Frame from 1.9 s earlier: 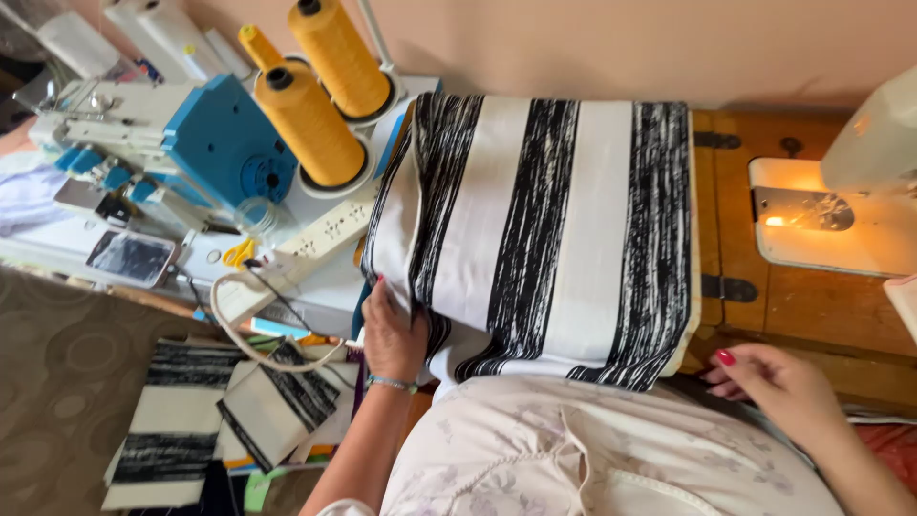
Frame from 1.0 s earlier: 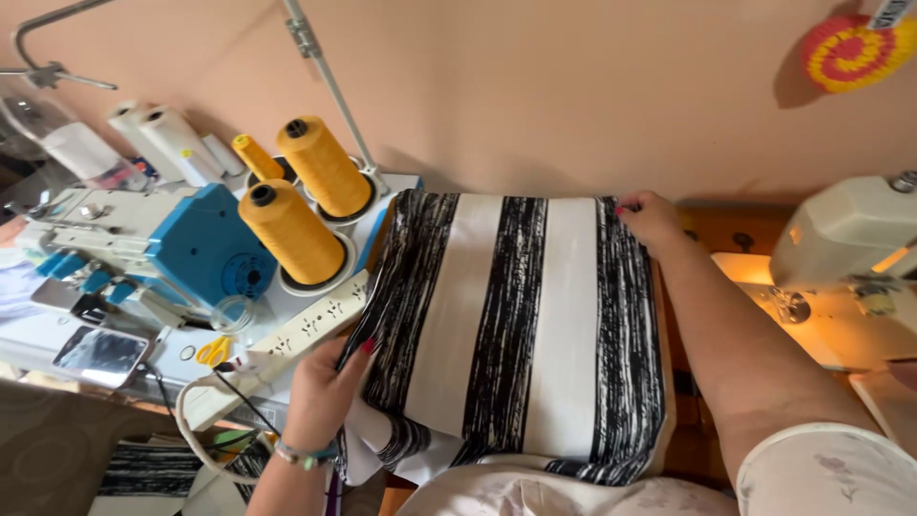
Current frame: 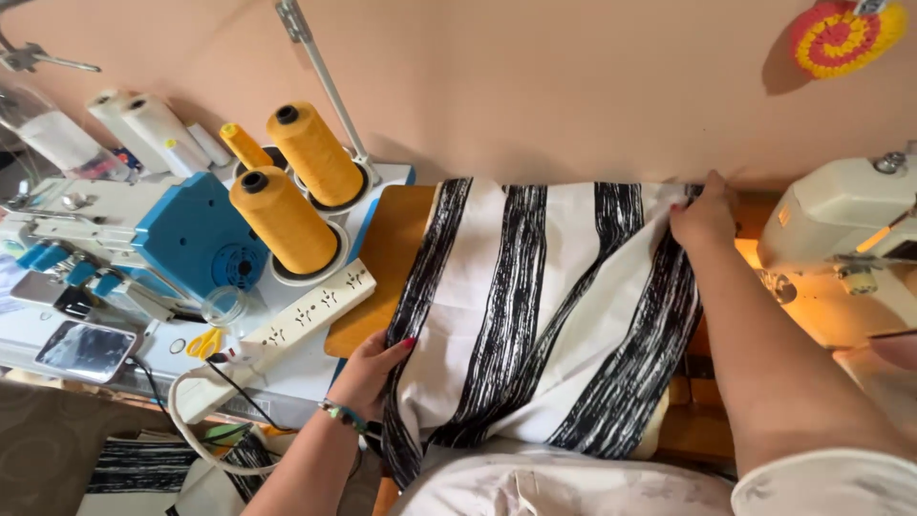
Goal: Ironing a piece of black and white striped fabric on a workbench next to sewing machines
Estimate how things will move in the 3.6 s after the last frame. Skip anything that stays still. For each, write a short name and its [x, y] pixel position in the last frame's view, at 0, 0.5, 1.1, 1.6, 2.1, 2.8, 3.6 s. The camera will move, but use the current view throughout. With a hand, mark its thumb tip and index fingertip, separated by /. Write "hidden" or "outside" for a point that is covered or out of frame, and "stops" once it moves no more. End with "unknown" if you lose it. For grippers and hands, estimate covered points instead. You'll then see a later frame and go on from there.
black and white striped fabric: [542, 315] [562, 315] [583, 335] [600, 340] [589, 334] [596, 312] [603, 327]
left hand: [420, 341]/[416, 334] [421, 348]/[414, 343] [422, 355]/[418, 357] [418, 381]/[408, 358] [466, 257]/[444, 238] [453, 192]/[458, 181] [410, 360]/[403, 369]
right hand: [675, 206]/[718, 173] [693, 385]/[703, 359] [771, 419]/[781, 404] [853, 463]/[847, 453] [661, 250]/[660, 235] [642, 191]/[663, 178] [723, 464]/[712, 443]

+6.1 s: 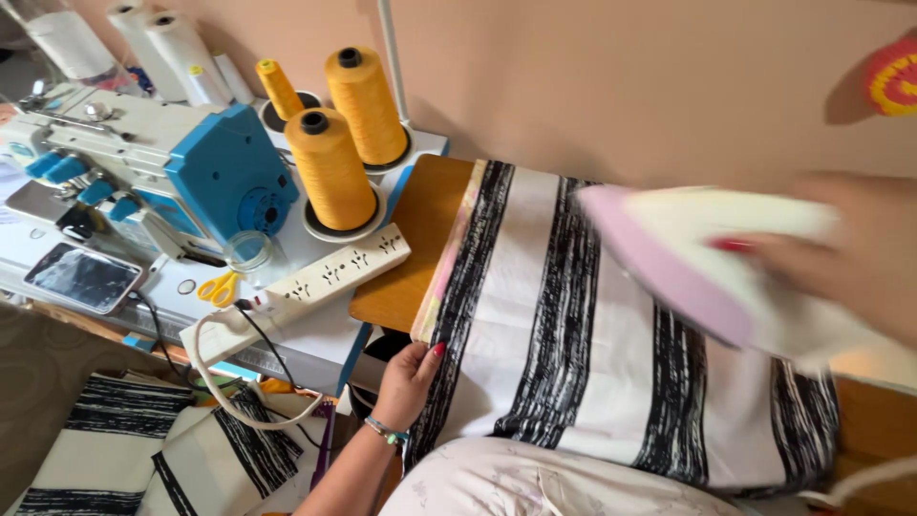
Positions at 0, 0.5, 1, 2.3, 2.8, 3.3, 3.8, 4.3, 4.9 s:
black and white striped fabric: [609, 337] [576, 300] [580, 309] [622, 287] [621, 295] [605, 304] stops
white and lilac iron: [716, 265] [567, 200] [525, 186] [492, 311] [481, 317] [515, 233] [530, 187] [529, 177] [522, 213]
left hand: [439, 349]/[431, 370] [437, 355]/[418, 377] [429, 353]/[416, 377] [425, 364]/[438, 375] [424, 368]/[435, 378] [427, 362]/[414, 387] [434, 352]/[423, 373] [433, 350]/[424, 371] [431, 352]/[434, 367]
right hand: [667, 236]/[746, 232] [536, 178]/[572, 165] [494, 162]/[534, 163] [474, 293]/[495, 284] [471, 309]/[494, 289] [487, 219]/[524, 199] [502, 165]/[540, 152] [505, 151]/[540, 147] [502, 199]/[525, 184]

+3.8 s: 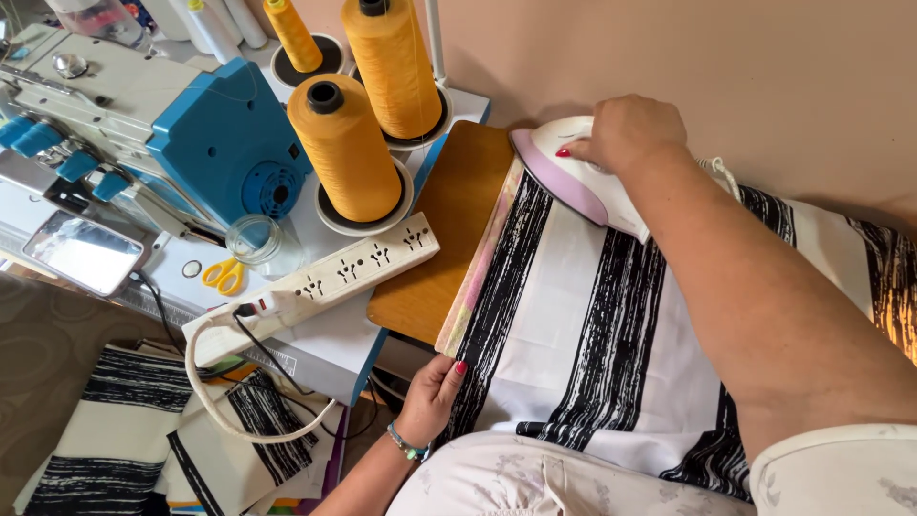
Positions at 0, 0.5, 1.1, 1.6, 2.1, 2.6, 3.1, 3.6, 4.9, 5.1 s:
black and white striped fabric: [659, 337] [657, 326] [662, 330] [647, 342] [658, 335] [670, 327] [656, 321] [646, 310] [652, 321] [655, 318]
white and lilac iron: [585, 173] [585, 161] [573, 214] [553, 290] [529, 351] [499, 364] [477, 350] [500, 355] [478, 336] [508, 343]
left hand: [460, 366]/[446, 388] [459, 364]/[448, 386] [456, 363]/[459, 380] [455, 363]/[462, 376] [453, 371]/[461, 383] [444, 388]/[448, 397] [450, 394]/[456, 395] [415, 413]/[417, 405] [472, 365]/[440, 375] [471, 363]/[443, 374]
right hand: [558, 153]/[606, 137] [563, 136]/[607, 130] [556, 203]/[586, 181] [541, 279]/[566, 250] [519, 347]/[539, 319] [492, 361]/[514, 331] [472, 346]/[493, 316] [493, 358]/[523, 323] [478, 330]/[500, 302] [505, 339]/[531, 313]

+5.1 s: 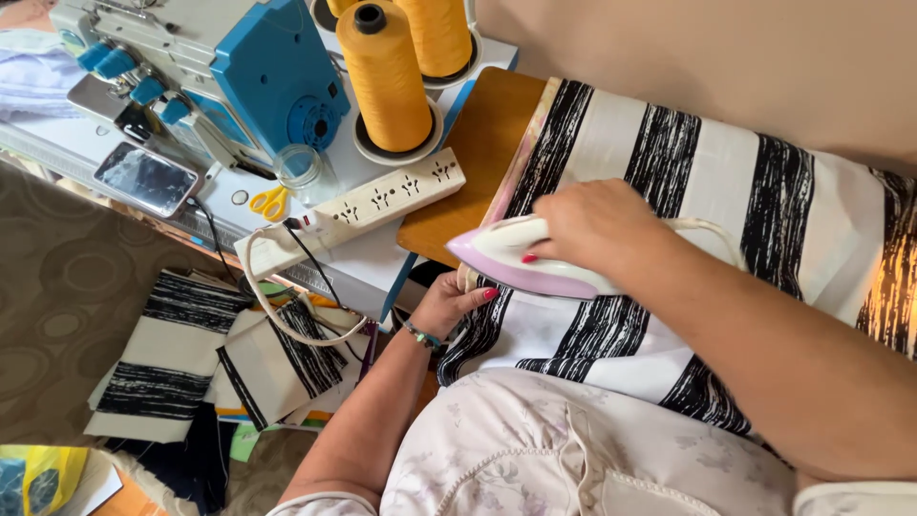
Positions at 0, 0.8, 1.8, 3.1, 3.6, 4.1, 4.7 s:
black and white striped fabric: [673, 251] [701, 262] [681, 253] [672, 259] [680, 273] [692, 262] [684, 282]
white and lilac iron: [533, 258] [531, 245] [577, 178] [625, 93] [667, 174] [658, 334] [727, 213]
left hand: [495, 291]/[468, 299] [498, 292]/[488, 292] [501, 254]/[497, 265] [483, 281]/[486, 282] [481, 277]/[482, 259] [472, 276]/[474, 277] [487, 264]/[488, 268]
right hand: [530, 253]/[555, 233] [525, 241]/[547, 215] [571, 160]/[591, 144] [613, 78]/[653, 65] [655, 163]/[687, 151] [665, 340]/[683, 322] [721, 192]/[753, 179]

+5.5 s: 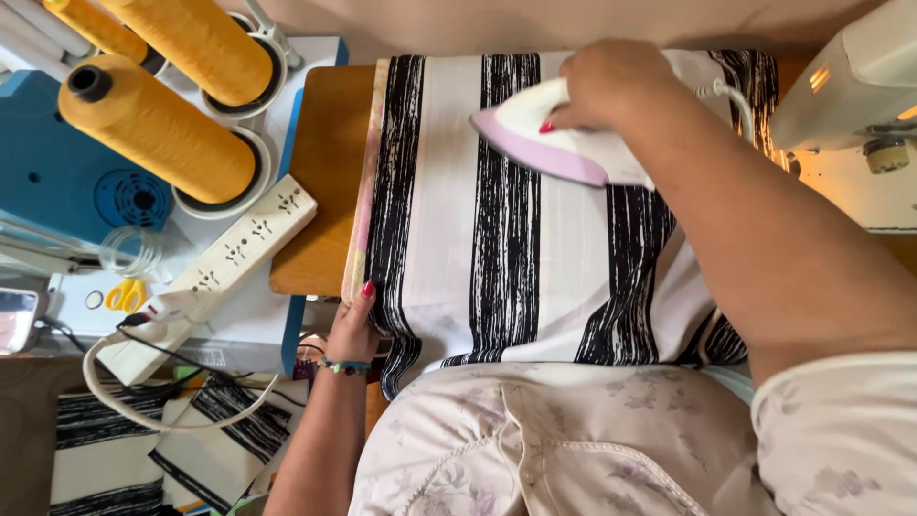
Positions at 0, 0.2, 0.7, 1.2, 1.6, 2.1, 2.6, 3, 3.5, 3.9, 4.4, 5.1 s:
black and white striped fabric: [566, 222] [567, 225] [575, 210] [575, 204] [578, 241] [560, 226] [559, 214] [570, 213] [534, 199] [548, 220] [549, 236] [569, 232]
white and lilac iron: [562, 136] [545, 223] [505, 300] [499, 312] [538, 249] [529, 139] [536, 109] [535, 246] [562, 295] outside outside outside
left hand: [371, 283]/[380, 294] [368, 289]/[378, 282] [369, 289]/[379, 290] [371, 284]/[380, 285] [367, 282]/[369, 277] [368, 277]/[371, 267] [366, 282]/[376, 269] [367, 286]/[367, 263] [362, 293]/[355, 303] [363, 283]/[373, 300] [362, 311]/[341, 323] [396, 322]/[385, 321]
right hand: [539, 131]/[571, 101] [533, 220]/[555, 191] [508, 294]/[524, 269] [505, 303]/[516, 277] [529, 242]/[548, 218] [512, 131]/[542, 99] [517, 106]/[548, 75] [525, 248]/[548, 216] [599, 307]/[624, 277] outside outside [734, 383]/[726, 370]

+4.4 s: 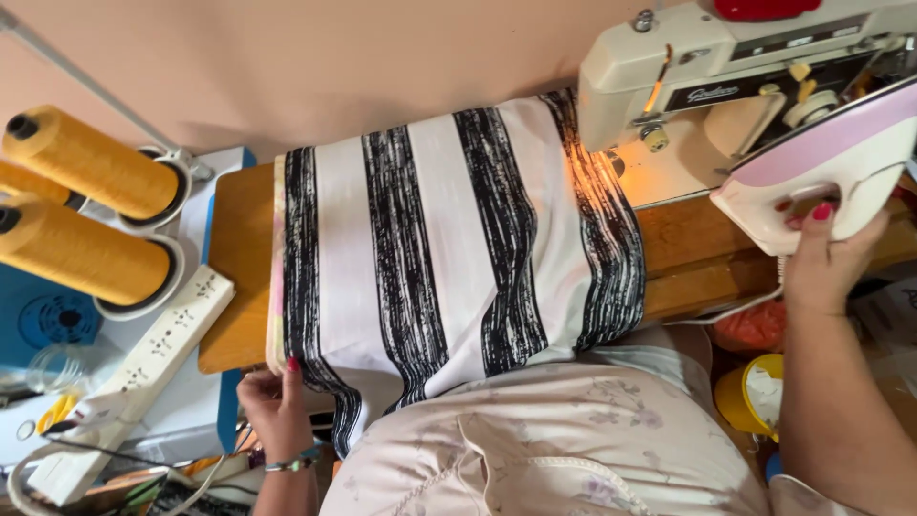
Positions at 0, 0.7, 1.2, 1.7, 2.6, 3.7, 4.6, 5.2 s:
black and white striped fabric: [451, 258] [464, 250] [474, 235] [465, 242] [475, 294] [424, 19] [470, 267] [473, 261]
white and lilac iron: [824, 172] [726, 215] stops
left hand: [294, 361]/[277, 378] [329, 365]/[320, 367] [350, 392]/[356, 390] [301, 412]/[306, 424] [297, 461]/[296, 464] [133, 5]/outside [293, 294]/[273, 282] [296, 236]/[275, 223]
right hand: [826, 208]/[872, 190] [644, 346]/[638, 339] [610, 350]/[603, 336] [628, 347]/[623, 346] [718, 378]/[700, 313] outside [615, 247]/[621, 236] [530, 176]/[527, 163]

